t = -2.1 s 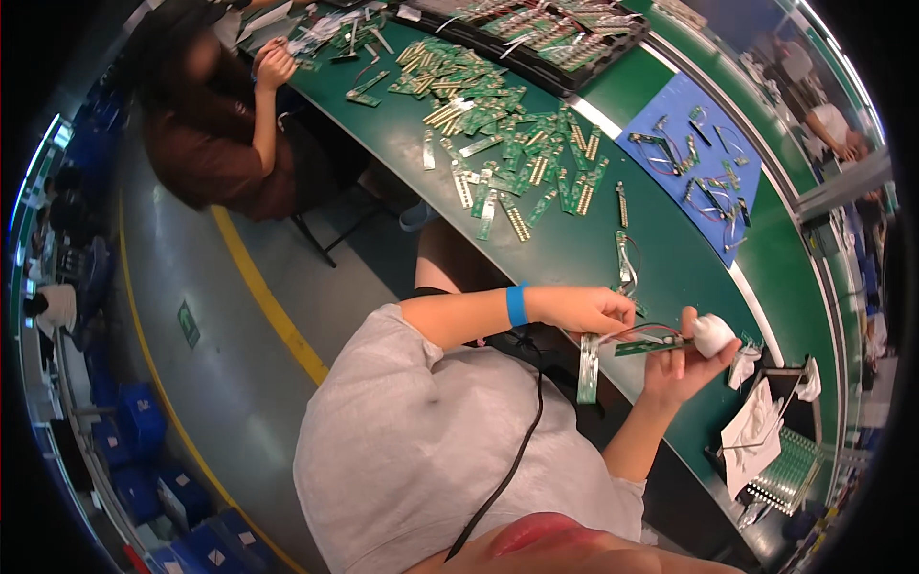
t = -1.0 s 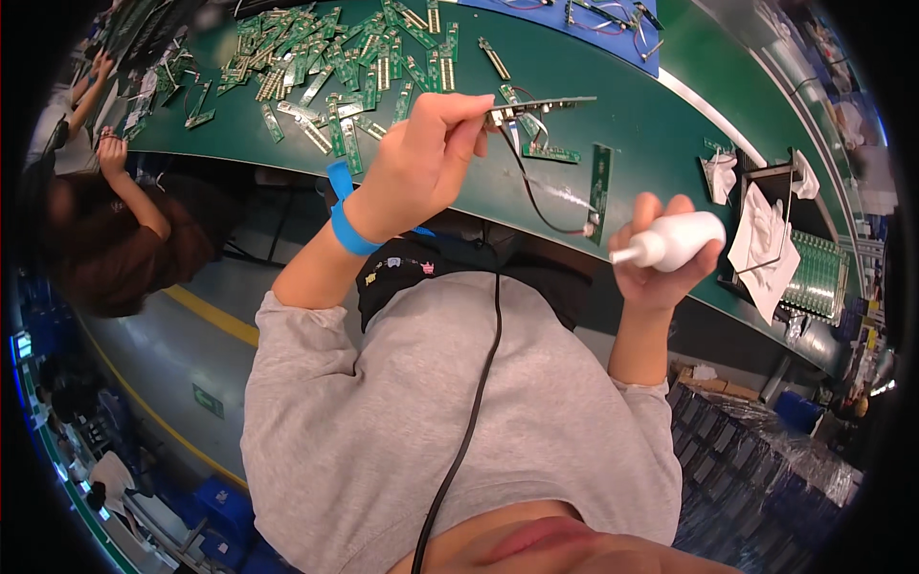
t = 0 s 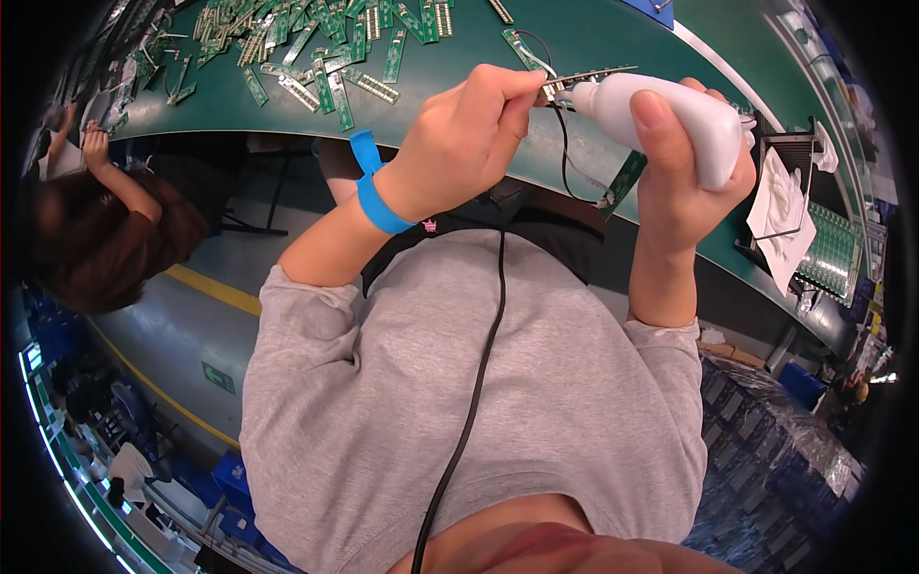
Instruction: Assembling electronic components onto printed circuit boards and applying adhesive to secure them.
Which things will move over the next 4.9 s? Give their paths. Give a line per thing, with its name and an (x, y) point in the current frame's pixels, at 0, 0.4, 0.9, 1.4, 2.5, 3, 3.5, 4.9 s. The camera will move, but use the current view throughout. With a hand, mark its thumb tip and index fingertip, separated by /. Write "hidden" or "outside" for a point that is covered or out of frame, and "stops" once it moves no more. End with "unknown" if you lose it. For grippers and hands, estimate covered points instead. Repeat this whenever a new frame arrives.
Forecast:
white glue bottle: (661, 121) (643, 105) (735, 138) (721, 182) (711, 205) (724, 212) (754, 175) (684, 230)
wired pair of green circuit boards: (570, 83) (563, 81) outside outside hidden hidden hidden hidden
wired pair of green circuit boards: (527, 52) (527, 52) (527, 52) (527, 52) (543, 63) outside (706, 140) (653, 137)
left hand: (521, 100)/(530, 76) (522, 104)/(525, 79) (468, 2)/outside outside (499, 52)/(513, 35) outside (588, 88)/(601, 85) (584, 112)/(596, 88)
right hand: (634, 99)/(652, 96) (610, 84)/(630, 85) (755, 135)/(740, 118) (739, 178)/(734, 174) (731, 199)/(720, 210) (744, 216)/(735, 199) (783, 196)/(752, 179) (643, 267)/(671, 209)

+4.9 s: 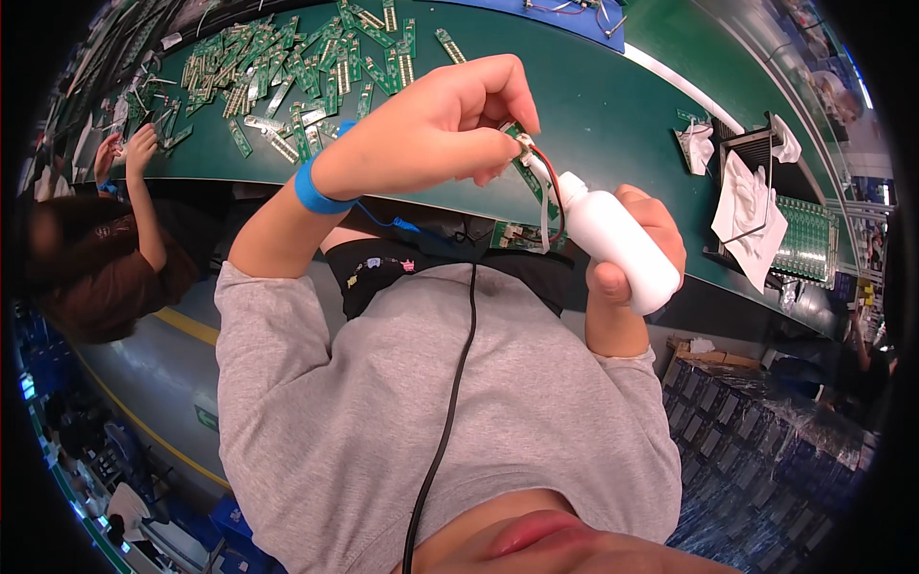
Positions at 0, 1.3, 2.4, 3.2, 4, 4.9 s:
white glue bottle: (617, 244) (636, 229) (610, 160) (623, 239) (703, 247) (702, 214)
wired pair of green circuit boards: (534, 172) (531, 169) (546, 158) (547, 80) (574, 134) (584, 133)
left hand: (515, 153)/(525, 129) (509, 150)/(519, 132) (511, 152)/(519, 179) (479, 65)/(483, 50) (515, 121)/(535, 98) (506, 107)/(528, 91)
right hand: (578, 281)/(607, 227) (634, 257)/(637, 216) (651, 149)/(607, 135) (646, 235)/(617, 226) (723, 266)/(703, 251) (697, 213)/(694, 217)

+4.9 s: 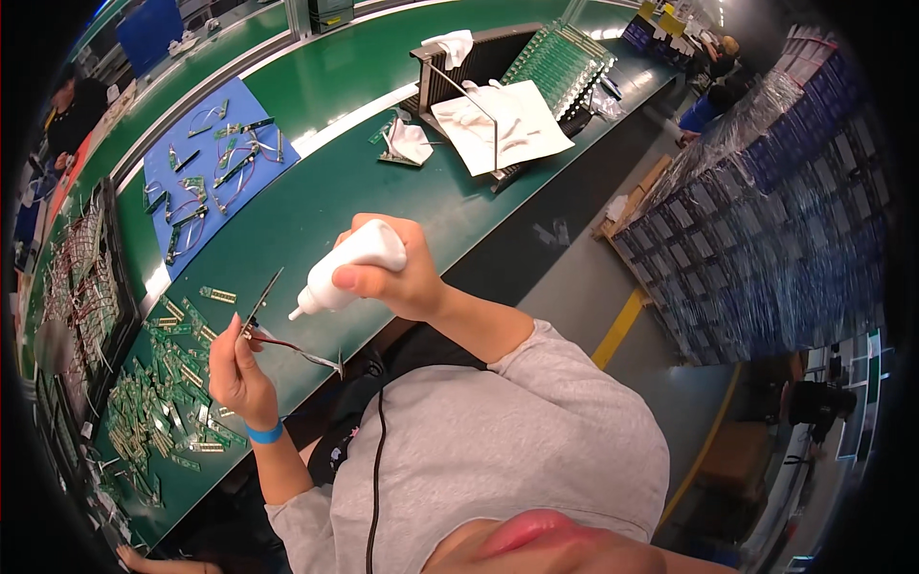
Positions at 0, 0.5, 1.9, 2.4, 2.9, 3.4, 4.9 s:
white glue bottle: (353, 264) (355, 265) (307, 305) (294, 316) (292, 309) (396, 205) (383, 203)
wired pair of green circuit boards: (264, 316) (263, 312) (277, 315) (281, 312) (281, 316) (236, 295) (176, 200)
left hand: (240, 337)/(237, 316) (239, 336)/(236, 315) (257, 342)/(249, 323) (264, 336)/(256, 320) (265, 339)/(258, 322) (210, 308)/(214, 294) (166, 206)/(163, 209)
right hand: (337, 280)/(361, 264) (336, 282)/(359, 268) (290, 317)/(313, 302) (274, 335)/(290, 311) (272, 331)/(285, 310) (412, 188)/(395, 183) (390, 200)/(395, 189)

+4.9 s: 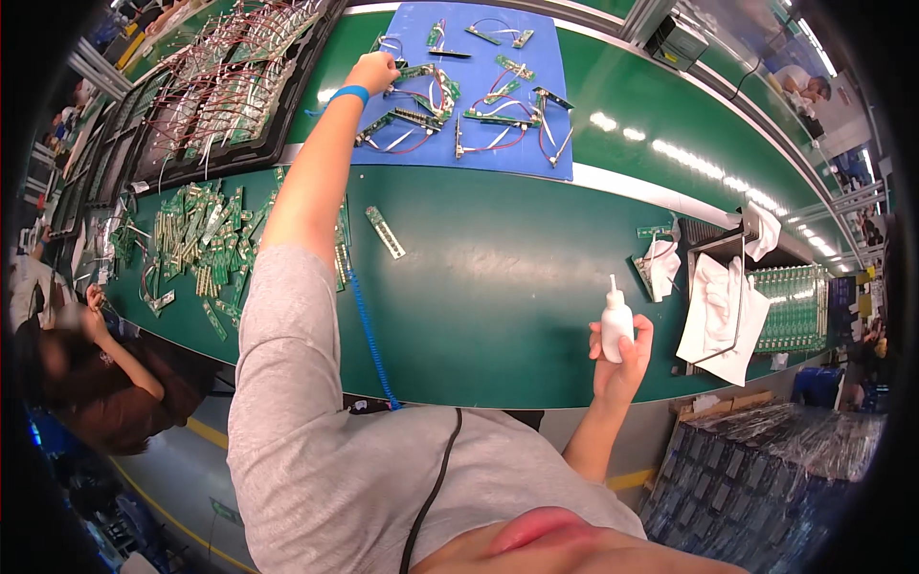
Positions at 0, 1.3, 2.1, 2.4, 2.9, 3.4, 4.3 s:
white glue bottle: (616, 324) (602, 295) (473, 388) (364, 508) (335, 262) (476, 262) (466, 267)
wired pair of green circuit boards: (412, 77) (404, 105) stops
left hand: (395, 72)/(389, 70) outside (423, 476)/(430, 450) (375, 455)/(343, 421) (366, 248)/(359, 223) (484, 280)/(473, 243) (360, 130)/(362, 132)
right hand: (627, 338)/(632, 318) (596, 315)/(604, 281) (441, 363)/(466, 328) (342, 490)/(352, 452) (550, 235)/(593, 214) (563, 204)/(607, 184) (590, 155)/(590, 158)

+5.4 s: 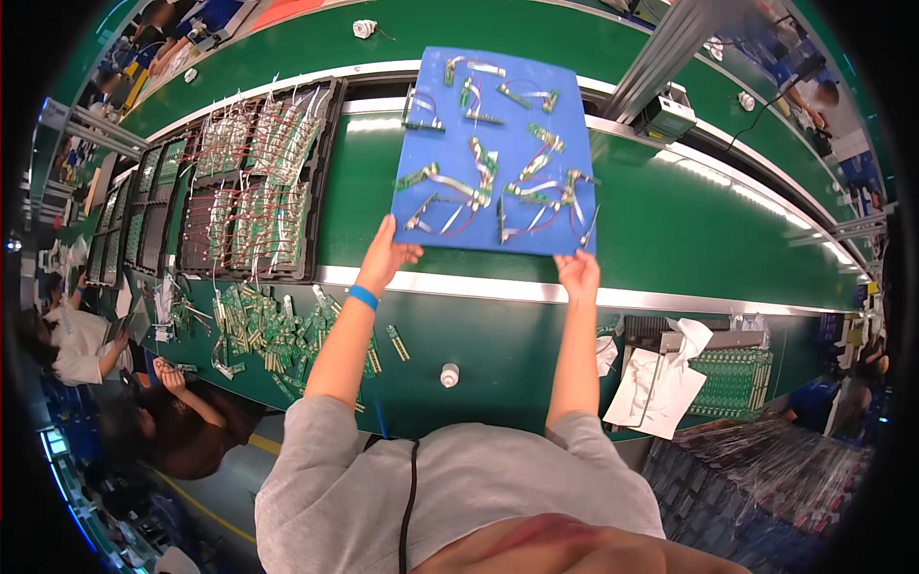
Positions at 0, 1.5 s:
blue rectangular tray: (495, 152) (481, 193)
batch of wired circuit boards: (500, 169) (520, 14)
left hand: (391, 217)/(408, 219) (298, 300)/(328, 302)
right hand: (579, 251)/(578, 243) (570, 283)/(571, 275)

